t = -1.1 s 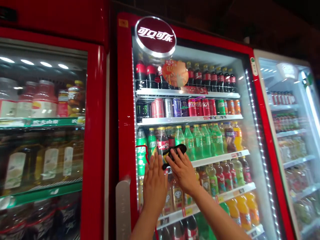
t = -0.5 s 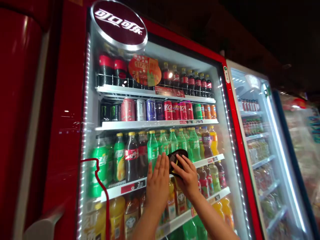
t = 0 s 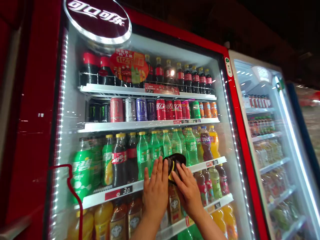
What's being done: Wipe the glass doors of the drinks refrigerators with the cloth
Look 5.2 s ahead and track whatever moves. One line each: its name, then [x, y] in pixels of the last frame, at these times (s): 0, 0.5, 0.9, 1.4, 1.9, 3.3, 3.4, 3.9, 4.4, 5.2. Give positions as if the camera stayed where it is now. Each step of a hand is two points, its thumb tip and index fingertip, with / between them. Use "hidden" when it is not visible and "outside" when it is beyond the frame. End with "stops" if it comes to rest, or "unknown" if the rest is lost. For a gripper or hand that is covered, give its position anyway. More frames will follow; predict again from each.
black and yellow cloth: [174, 165] [182, 161] [190, 145] [201, 141] [215, 138] [239, 153] [239, 160] [239, 165] [236, 168] [215, 164]
left hand: [161, 178]/[167, 160] [172, 174]/[179, 158] [179, 160]/[186, 145] [193, 153]/[198, 140] [208, 149]/[215, 136] [234, 161]/[238, 151] [236, 166]/[239, 157] [234, 172]/[237, 161] [219, 180]/[220, 166] [199, 192]/[197, 176]
right hand: [178, 183]/[171, 171] [188, 178]/[179, 168] [193, 165]/[188, 152] [204, 157]/[200, 145] [218, 153]/[215, 142] [241, 167]/[238, 155] [242, 173]/[240, 160] [238, 176]/[237, 163] [234, 177]/[232, 165] [214, 177]/[210, 163]

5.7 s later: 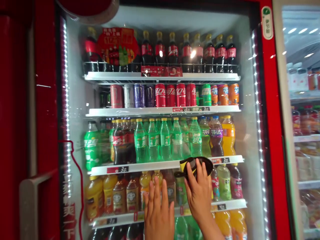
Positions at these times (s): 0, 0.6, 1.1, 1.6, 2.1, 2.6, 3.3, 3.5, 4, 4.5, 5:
black and yellow cloth: [197, 168] [168, 176] [151, 177] [135, 180] [103, 189] [82, 191] [78, 229] [79, 208] [105, 208] [131, 202] [150, 203]
left hand: [167, 199]/[166, 181] [136, 205]/[134, 186] [126, 205]/[120, 187] [115, 207]/[108, 187] [81, 222]/[79, 198] [64, 233]/[64, 209] outside outside/[70, 226] outside/[94, 223] [117, 233]/[125, 210] [136, 233]/[142, 213]
right hand: [189, 180]/[188, 165] [165, 188]/[158, 173] [149, 190]/[140, 175] [133, 191]/[121, 178] [101, 201]/[87, 190] [80, 211]/[68, 200] outside/[67, 239] [78, 231]/[66, 221] [104, 231]/[94, 218] [127, 226]/[120, 209] [148, 226]/[141, 210]

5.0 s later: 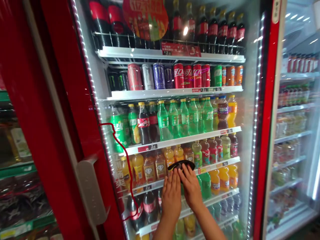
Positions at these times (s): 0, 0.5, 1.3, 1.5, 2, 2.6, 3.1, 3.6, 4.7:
black and yellow cloth: [182, 166] [197, 163] [220, 146] [217, 156] [233, 150] [250, 149] [252, 151] [250, 158] [254, 161]
left hand: [174, 188]/[178, 173] [191, 183]/[194, 169] [214, 163]/[218, 151] [215, 173]/[220, 160] [230, 165]/[233, 154] [243, 163]/[248, 153] [247, 167]/[248, 157] [247, 174]/[247, 165] [249, 179]/[250, 169]
right hand: [183, 181]/[178, 171] [199, 176]/[194, 166] [220, 160]/[219, 148] [222, 168]/[217, 157] [237, 161]/[234, 150] [250, 160]/[249, 148] [251, 160]/[250, 150] [253, 168]/[250, 158] [253, 173]/[251, 162]

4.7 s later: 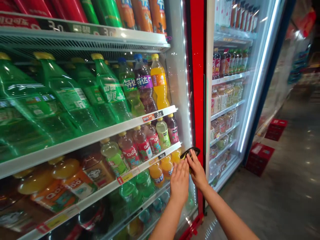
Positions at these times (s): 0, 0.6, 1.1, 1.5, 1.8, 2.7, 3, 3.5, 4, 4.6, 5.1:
black and yellow cloth: [190, 153] [185, 153] [169, 157] [158, 166] [154, 177] [107, 208] [101, 202] [68, 227] outside outside outside
left hand: [184, 176]/[186, 163] [179, 177]/[181, 164] [166, 183]/[166, 170] [153, 187]/[156, 174] [150, 197]/[151, 185] [99, 227]/[82, 222] outside/[63, 238] outside outside outside outside
right hand: [190, 167]/[186, 156] [180, 167]/[180, 157] [167, 174]/[165, 165] [159, 173]/[154, 174] [157, 181]/[146, 183] [107, 216]/[92, 217] [104, 207]/[84, 209] [66, 238]/[43, 239] outside outside outside

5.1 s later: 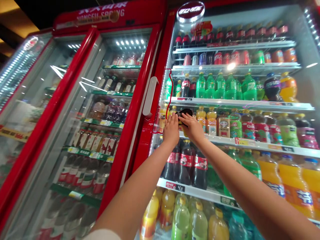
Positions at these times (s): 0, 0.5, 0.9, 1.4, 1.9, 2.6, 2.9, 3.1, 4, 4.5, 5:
black and yellow cloth: [185, 115] [175, 118] [167, 128] [161, 141] [161, 149] [196, 137] [196, 142] [214, 140] [240, 151] [263, 154] [275, 154]
left hand: [175, 126]/[176, 116] [164, 129]/[168, 117] [157, 140]/[161, 129] [152, 153]/[156, 140] [151, 162]/[156, 148] [182, 151]/[186, 138] [185, 157]/[188, 141] [201, 155]/[204, 140] [231, 168]/[232, 151] [257, 176]/[260, 157] [280, 184]/[284, 162]
right hand: [182, 125]/[177, 118] [175, 128]/[167, 119] [169, 138]/[160, 130] [161, 151]/[154, 142] [161, 161]/[155, 151] [193, 150]/[187, 139] [194, 155]/[188, 144] [211, 154]/[203, 142] [242, 164]/[230, 152] [263, 167]/[252, 154] [277, 169]/[264, 157]

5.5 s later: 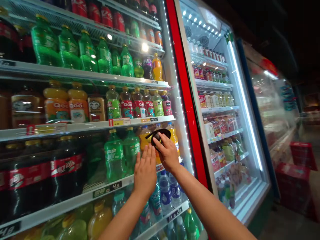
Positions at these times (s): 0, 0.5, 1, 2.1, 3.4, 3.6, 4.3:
black and yellow cloth: [159, 137] [173, 132] [177, 134] [185, 152] [165, 158] [151, 149] [116, 156]
left hand: [151, 162]/[155, 146] [168, 152]/[170, 138] [172, 156]/[174, 141] [179, 169]/[182, 155] [156, 181]/[158, 164] [142, 172]/[144, 154] [105, 183]/[105, 162]
right hand: [160, 147]/[153, 139] [175, 142]/[169, 132] [179, 144]/[173, 134] [187, 164]/[181, 153] [167, 171]/[157, 161] [150, 163]/[143, 151] [116, 173]/[103, 158]

